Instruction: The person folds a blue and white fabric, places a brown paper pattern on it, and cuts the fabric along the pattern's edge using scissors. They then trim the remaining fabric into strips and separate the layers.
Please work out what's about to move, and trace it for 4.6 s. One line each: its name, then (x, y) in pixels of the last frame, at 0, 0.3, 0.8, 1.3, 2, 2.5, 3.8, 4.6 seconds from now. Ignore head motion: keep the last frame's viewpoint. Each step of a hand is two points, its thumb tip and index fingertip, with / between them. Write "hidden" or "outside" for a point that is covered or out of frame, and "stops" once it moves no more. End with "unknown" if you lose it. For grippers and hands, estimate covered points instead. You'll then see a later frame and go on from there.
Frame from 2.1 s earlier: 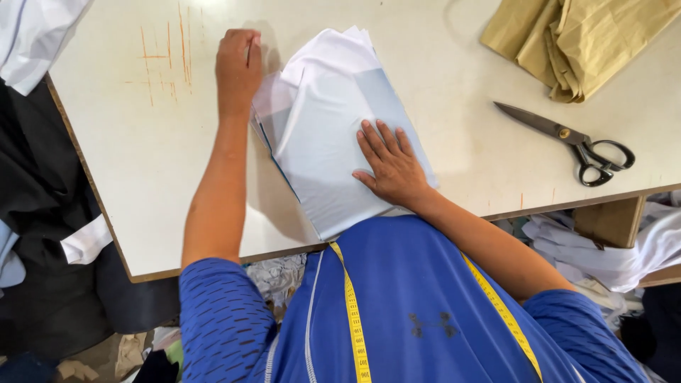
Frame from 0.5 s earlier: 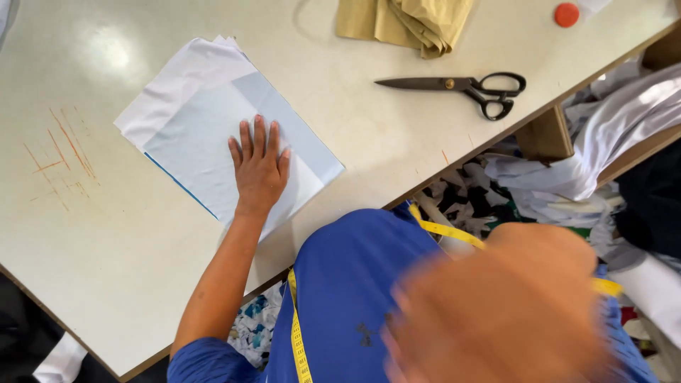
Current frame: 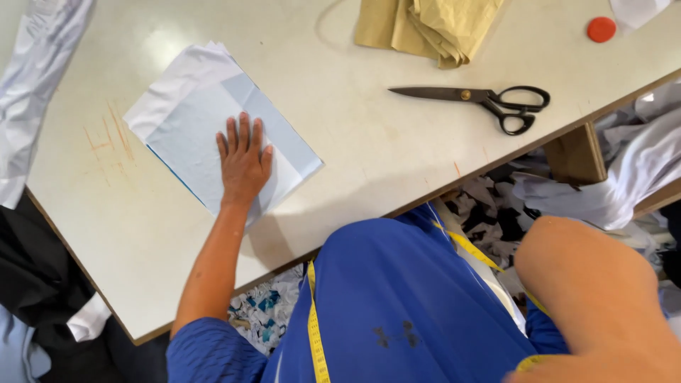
large creased yellowish paper patterns: (447, 27) (447, 27) (447, 27) outside outside outside outside outside
left hand: (271, 148)/(258, 120) (270, 152)/(258, 124) (420, 39)/(416, 33) outside (504, 55)/(505, 37) (438, 57)/(431, 39) outside outside

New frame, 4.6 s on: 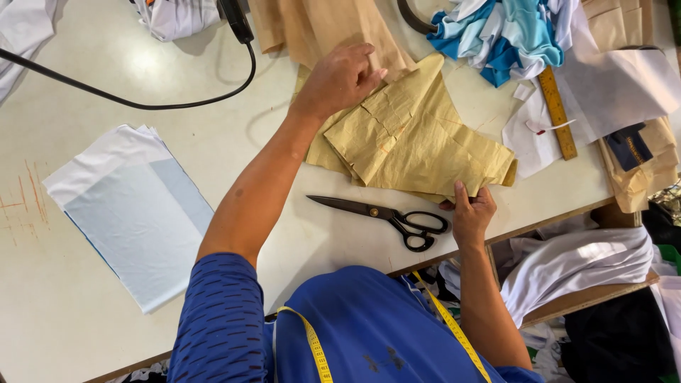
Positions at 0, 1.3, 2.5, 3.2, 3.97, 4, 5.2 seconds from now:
small curved brown paper pattern: (372, 37) (259, 322) (198, 296) (206, 294) (205, 295) (205, 294) (182, 325)
large creased yellowish paper patterns: (415, 133) (399, 160) stops
stack of light brown paper pieces: (314, 23) (295, 177) hidden hidden hidden hidden hidden
left hand: (385, 73)/(355, 89) (284, 361)/(281, 357) (160, 308)/(163, 300) (146, 311)/(150, 308) (156, 322)/(149, 298) (159, 323)/(151, 297) (120, 329)/(90, 312)
right hand: (459, 181)/(460, 194) (302, 371)/(268, 308) (228, 278)/(233, 273) (245, 253)/(250, 256) (241, 256)/(237, 261) (242, 256)/(238, 261) (206, 290)/(202, 289)

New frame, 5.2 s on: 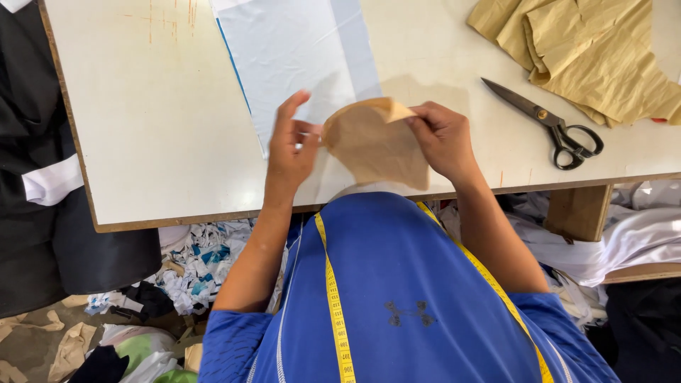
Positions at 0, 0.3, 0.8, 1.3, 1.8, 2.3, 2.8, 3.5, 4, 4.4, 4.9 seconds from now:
folded blue and white fabric: (295, 51) (295, 51) (295, 51) (295, 51) (295, 51) (295, 51) (320, 67) (323, 76) (317, 77) stops
small curved brown paper pattern: (378, 144) (368, 120) (330, 81) (335, 87) (333, 87) (334, 85) (333, 117) (313, 125) stops
left hand: (314, 129)/(301, 92) (339, 96)/(353, 71) (287, 125)/(292, 121) (305, 158)/(303, 129) (298, 144)/(302, 140) (337, 112)/(347, 96) (352, 135)/(357, 108) (346, 138)/(344, 112) stops
right hand: (408, 116)/(404, 115) (394, 86)/(390, 81) (372, 108)/(367, 111) (382, 119)/(382, 112) (384, 118)/(379, 116) (383, 118)/(378, 115) (368, 164)/(370, 160) (366, 113)/(369, 114) (337, 100)/(338, 98) (336, 96)/(335, 93) (338, 81)/(331, 72)

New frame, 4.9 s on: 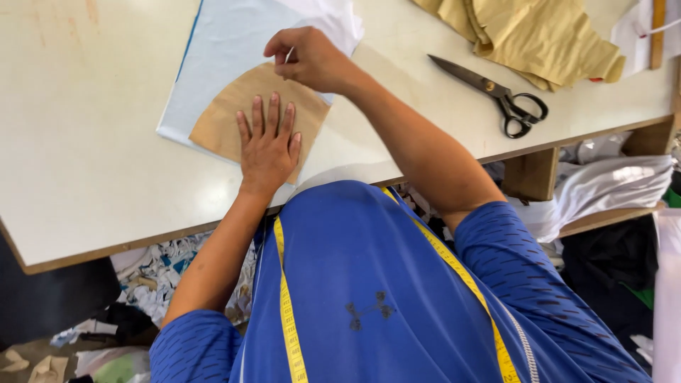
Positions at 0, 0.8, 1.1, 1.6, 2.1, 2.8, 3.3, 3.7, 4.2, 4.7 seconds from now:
right hand: (279, 69)/(269, 59) (278, 89)/(272, 78) (274, 86)/(269, 86) (273, 94)/(275, 93) (282, 82)/(284, 79) (282, 77)/(281, 82) (284, 71)/(282, 67) (288, 70)/(280, 65) (283, 67)/(280, 66) (280, 70)/(277, 66)

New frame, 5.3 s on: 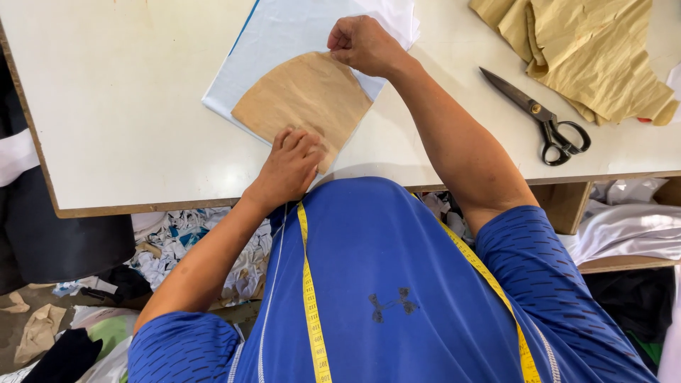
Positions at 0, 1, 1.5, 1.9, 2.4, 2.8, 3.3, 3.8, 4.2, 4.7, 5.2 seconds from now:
black tailor's scissors: (539, 112) (539, 112) (539, 112) (539, 112) (539, 112) (539, 112) (541, 108) (539, 108) (520, 133) (388, 136) (375, 124)
left hand: (311, 164)/(317, 160) (312, 167)/(312, 170) (332, 115)/(324, 84) (332, 124)/(323, 90) (333, 126)/(326, 93) (333, 127)/(328, 92) (325, 134)/(314, 97) (328, 125)/(315, 88) (335, 113)/(331, 80) stops
right hand: (337, 55)/(333, 52) (336, 55)/(332, 53) (334, 57)/(333, 53) (334, 57)/(331, 53) (349, 34)/(343, 30) (347, 90)/(350, 48) (560, 144)/(564, 119) (548, 153)/(559, 123) (520, 178)/(531, 150) (405, 175)/(401, 150) (390, 165)/(387, 139)

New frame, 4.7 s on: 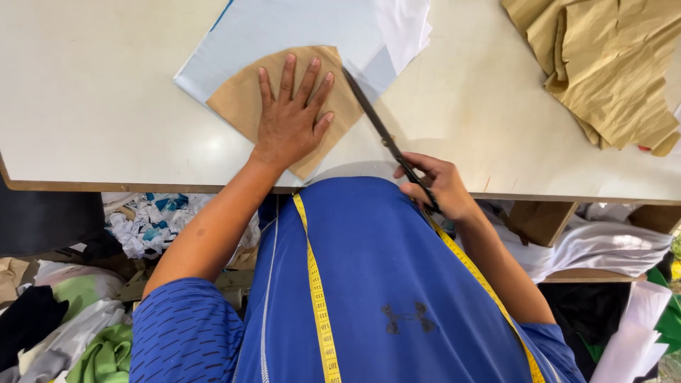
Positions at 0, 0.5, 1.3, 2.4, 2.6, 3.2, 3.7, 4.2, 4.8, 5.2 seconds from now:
black tailor's scissors: (388, 141) (377, 128) (383, 124) (375, 130) (375, 130) (424, 169) (406, 155) (412, 156) (388, 146) (382, 148)
right hand: (401, 186)/(399, 156) (387, 175)/(387, 144) (390, 170)/(393, 140) (384, 181)/(389, 144) (385, 180)/(388, 144) (444, 210)/(432, 187) (417, 194)/(412, 178) (420, 192)/(420, 186) (388, 187)/(389, 175) (378, 183)/(381, 180)

